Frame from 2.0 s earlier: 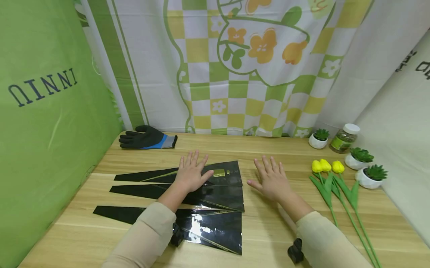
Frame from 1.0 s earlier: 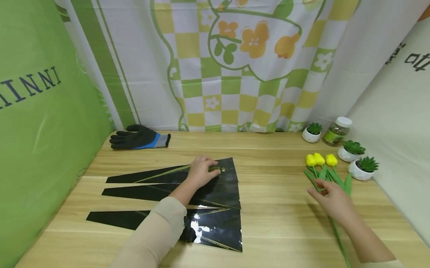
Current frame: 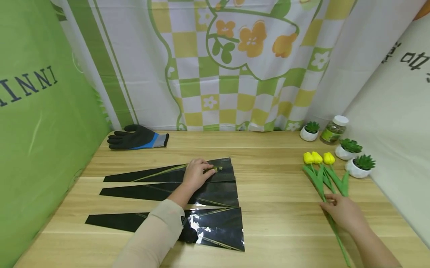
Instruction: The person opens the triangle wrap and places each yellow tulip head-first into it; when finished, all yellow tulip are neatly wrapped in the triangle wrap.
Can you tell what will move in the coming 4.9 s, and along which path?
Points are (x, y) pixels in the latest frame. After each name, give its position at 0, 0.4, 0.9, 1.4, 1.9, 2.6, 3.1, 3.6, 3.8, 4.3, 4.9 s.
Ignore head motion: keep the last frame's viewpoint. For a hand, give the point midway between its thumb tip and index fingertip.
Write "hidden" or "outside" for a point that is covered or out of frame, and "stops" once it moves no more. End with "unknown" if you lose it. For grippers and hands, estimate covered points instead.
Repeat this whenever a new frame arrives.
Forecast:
yellow tulip with green stem: (324, 199) (315, 180) (293, 154) (282, 154) (260, 160) (247, 163) (247, 166) (247, 167) (248, 167) (248, 168) (234, 170)
right hand: (323, 196) (315, 180) (289, 153) (277, 154) (255, 161) (243, 164) (246, 169) (252, 164) (255, 163) (257, 167) (242, 170)

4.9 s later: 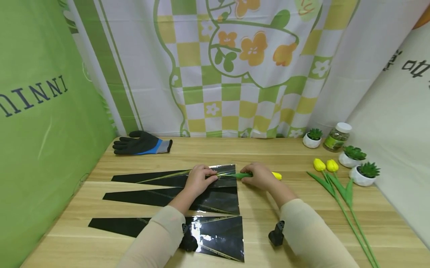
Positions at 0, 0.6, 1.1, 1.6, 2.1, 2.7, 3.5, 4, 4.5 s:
yellow tulip with green stem: (236, 176) (232, 177) (232, 177) (229, 176) (217, 174) (203, 175) (194, 175) stops
right hand: (244, 176) (248, 172) (272, 176) (268, 174) (253, 171) (241, 172) (234, 172) (234, 173) (245, 173)

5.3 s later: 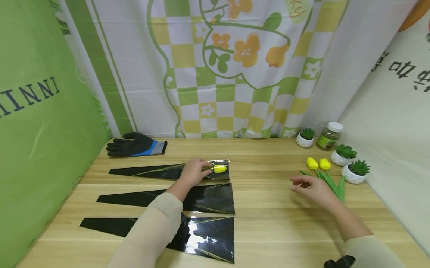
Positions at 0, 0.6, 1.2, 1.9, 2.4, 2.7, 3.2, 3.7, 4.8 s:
yellow tulip with green stem: (320, 177) (320, 177) (336, 201) (326, 191) (310, 177) (302, 171) (294, 174) (290, 174) (288, 175)
black triangular flower wrap: (161, 197) (161, 197) (161, 197) (161, 197) (161, 197) (161, 197) (161, 197) (171, 198) (171, 198)
left hand: (215, 168) (212, 163) (212, 163) (210, 163) (212, 172) (213, 179) (217, 192) stops
right hand: (292, 182) (327, 195) (332, 201) (326, 193) (305, 179) (295, 173) (287, 174) (283, 174) (281, 174)

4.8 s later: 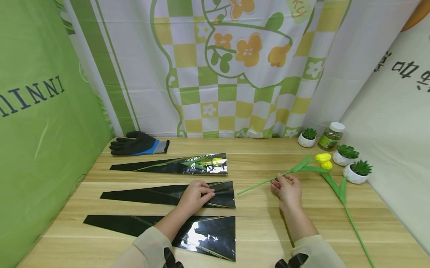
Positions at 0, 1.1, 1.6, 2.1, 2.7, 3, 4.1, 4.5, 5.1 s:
yellow tulip with green stem: (288, 173) (288, 172) (273, 176) (262, 179) (259, 187) (257, 187) (257, 189) (257, 188) (243, 189)
right hand: (283, 173) (281, 174) (263, 179) (251, 182) (254, 189) (253, 190) (263, 186) (264, 188) (249, 190)

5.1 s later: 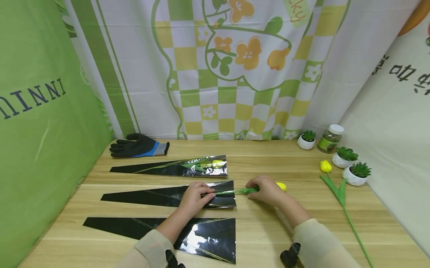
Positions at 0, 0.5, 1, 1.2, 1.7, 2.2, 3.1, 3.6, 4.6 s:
yellow tulip with green stem: (243, 191) (240, 192) (239, 192) (239, 192) (233, 193) (220, 193) (205, 193) (198, 193) (190, 194)
right hand: (249, 191) (249, 189) (271, 183) (274, 186) (268, 189) (254, 189) (241, 189) (237, 190) (234, 190)

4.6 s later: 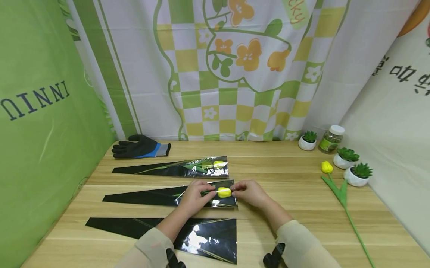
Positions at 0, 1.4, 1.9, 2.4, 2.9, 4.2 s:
yellow tulip with green stem: (191, 194) (186, 184) stops
yellow tulip with green stem: (345, 207) (345, 207) (346, 210) (346, 209) (337, 202) (295, 180)
black triangular flower wrap: (176, 197) (172, 188) stops
black triangular flower wrap: (179, 236) (179, 236) (179, 236) (179, 236) (179, 236) (172, 221)
left hand: (219, 190) (215, 181) (216, 181) (216, 183) (220, 199) (230, 219)
right hand: (235, 191) (339, 201) (347, 211) (348, 212) (340, 207) (290, 187)

